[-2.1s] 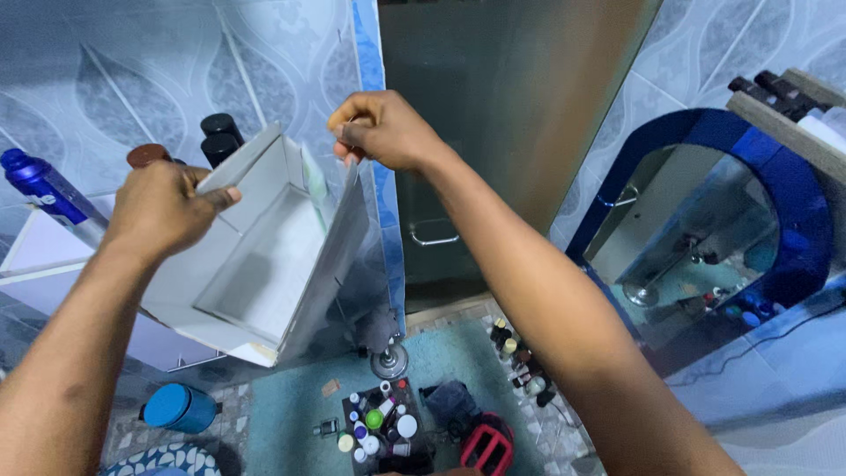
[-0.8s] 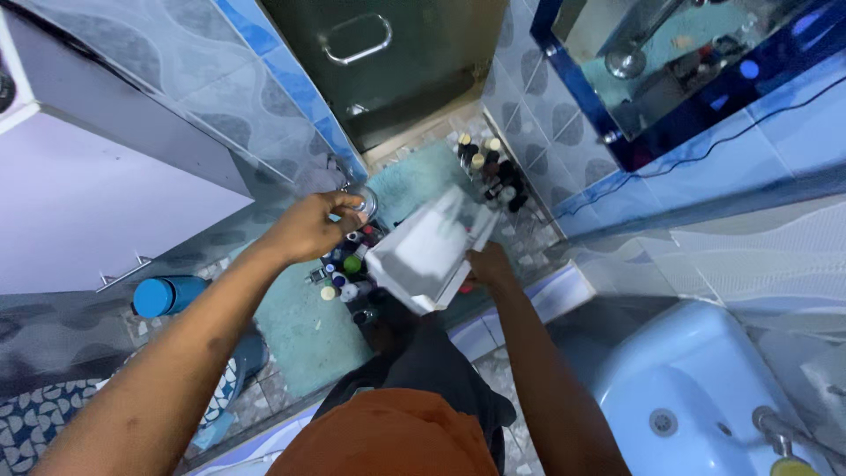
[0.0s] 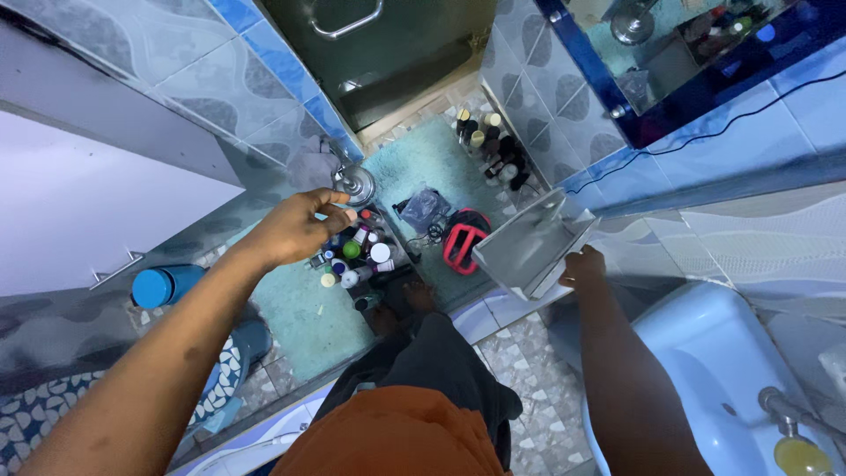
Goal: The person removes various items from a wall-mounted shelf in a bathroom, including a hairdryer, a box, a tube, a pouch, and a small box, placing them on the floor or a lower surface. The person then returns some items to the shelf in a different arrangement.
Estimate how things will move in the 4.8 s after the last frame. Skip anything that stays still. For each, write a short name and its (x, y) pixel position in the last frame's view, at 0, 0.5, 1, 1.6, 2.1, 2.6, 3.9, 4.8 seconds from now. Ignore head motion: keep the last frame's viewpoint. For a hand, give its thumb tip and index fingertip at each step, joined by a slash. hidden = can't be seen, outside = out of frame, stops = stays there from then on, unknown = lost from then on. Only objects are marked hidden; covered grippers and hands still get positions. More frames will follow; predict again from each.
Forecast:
white open cardboard box: (533, 246) (528, 226) (528, 226) (528, 226) hidden hidden hidden hidden
left hand: (353, 220)/(345, 200) (349, 221)/(345, 199) (304, 198)/(298, 178) outside unknown
right hand: (560, 270)/(564, 264) (545, 257)/(537, 256) (536, 215)/(531, 214) outside unknown

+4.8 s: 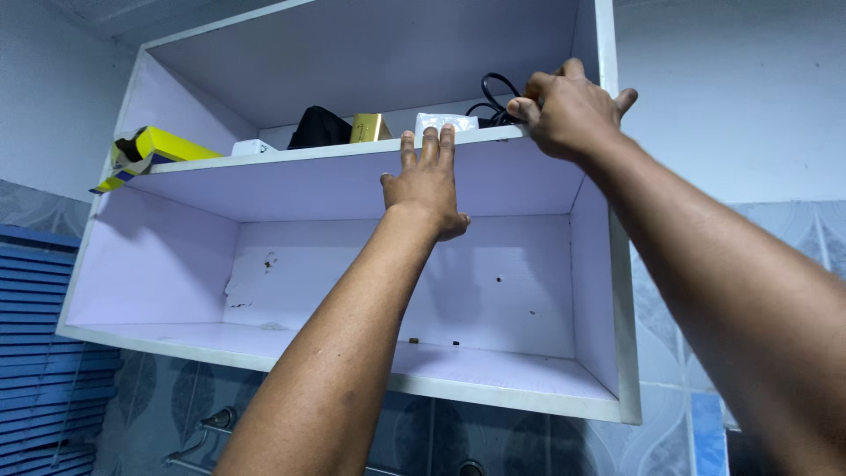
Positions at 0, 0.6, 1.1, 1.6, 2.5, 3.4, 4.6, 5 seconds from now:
black hairdryer with wrapped cord: (494, 114) (503, 108) (503, 107) (486, 116) (501, 101) (522, 73) (411, 220) (403, 312)
left hand: (462, 223)/(448, 127) (462, 229)/(447, 129) (467, 230)/(449, 131) (470, 231)/(449, 134) (470, 234)/(448, 136) (469, 237)/(440, 140) (480, 246)/(482, 262) (456, 349)/(460, 357)
right hand: (513, 105)/(529, 106) (538, 53)/(547, 70) (522, 67)/(540, 70) (490, 125)/(550, 29) (564, 117)/(584, 84) (576, 150)/(612, 126) (565, 396)/(598, 351) outside

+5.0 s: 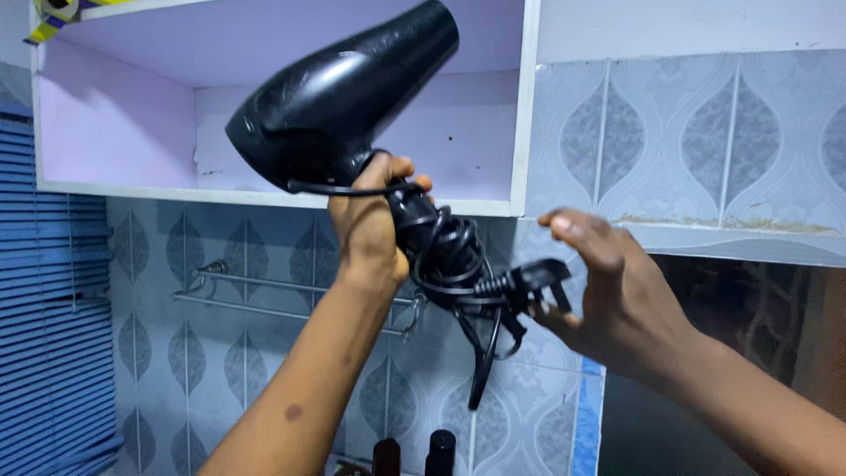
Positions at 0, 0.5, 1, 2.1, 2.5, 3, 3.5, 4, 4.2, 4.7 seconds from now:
black hairdryer with wrapped cord: (346, 112) (374, 204) (415, 287) (411, 412) (409, 422) (393, 410) (416, 430) (424, 427) (436, 441) (434, 437)
left hand: (401, 158)/(406, 166) (404, 281)/(422, 283) (392, 375)/(419, 351) outside/(427, 466) outside/(419, 472) outside/(406, 472) outside outside outside outside
right hand: (525, 309)/(561, 233) (562, 462)/(545, 389) (554, 444)/(571, 386) outside/(528, 443) outside/(510, 435) outside/(488, 452) outside outside outside outside

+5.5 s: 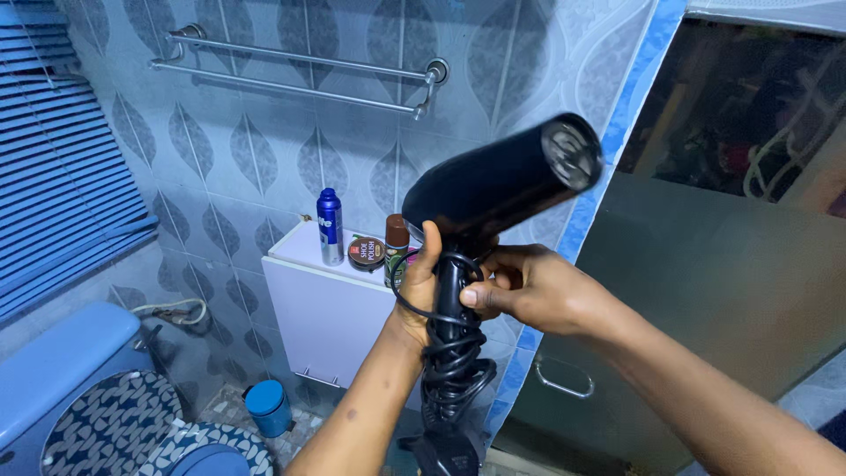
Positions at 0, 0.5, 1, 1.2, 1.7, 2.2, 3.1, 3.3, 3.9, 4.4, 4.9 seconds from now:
black hairdryer with wrapped cord: (486, 192) (495, 190) (444, 216) (438, 223) (453, 248) (468, 354) outside outside outside outside outside
left hand: (419, 223)/(495, 251) (460, 240)/(498, 254) (430, 257)/(467, 259) (423, 261)/(456, 259) (438, 278)/(467, 280) (458, 380)/(476, 380) outside outside outside outside outside
right hand: (469, 296)/(471, 290) (468, 302)/(480, 286) (460, 325)/(465, 286) (459, 337)/(461, 297) (471, 362)/(473, 307) (465, 443)/(482, 392) outside outside outside outside outside

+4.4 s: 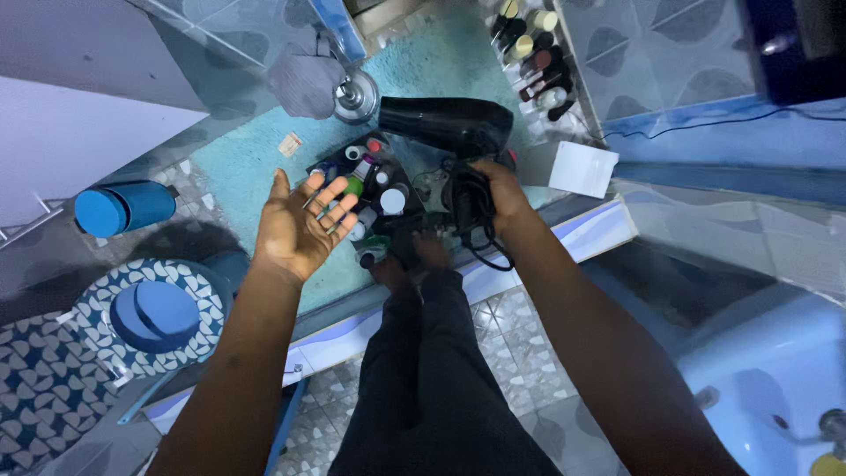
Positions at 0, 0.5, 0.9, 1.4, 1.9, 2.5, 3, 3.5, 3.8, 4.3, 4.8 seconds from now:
black hairdryer with wrapped cord: (459, 128) (450, 131) (450, 144) (445, 154) (434, 158) (403, 183) hidden hidden hidden hidden hidden
left hand: (274, 171)/(325, 173) (334, 156)/(359, 156) (356, 151)/(374, 151) (366, 153)/(379, 151) (365, 152)/(377, 150) (341, 138)/(366, 140) (175, 169)/(209, 110) (142, 264)/(207, 193) outside/(120, 271) unknown
right hand: (475, 163)/(464, 170) (465, 157)/(455, 163) (461, 153)/(453, 155) (447, 153)/(443, 156) (436, 157)/(444, 159) (439, 92)/(458, 82) (221, 198)/(203, 146) (147, 258)/(128, 173) (17, 345)/outside unknown

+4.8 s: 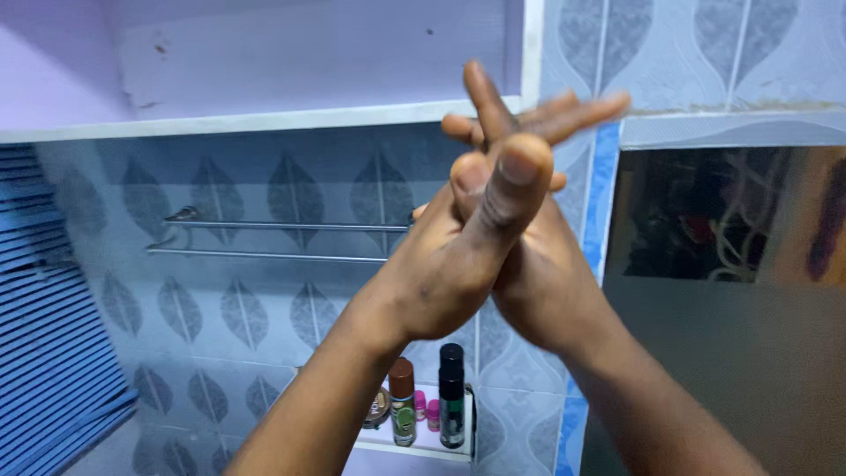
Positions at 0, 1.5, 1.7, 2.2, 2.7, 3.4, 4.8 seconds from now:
left hand: (502, 171)/(600, 107) outside outside outside outside outside outside
right hand: (470, 180)/(478, 84) outside outside outside outside outside outside

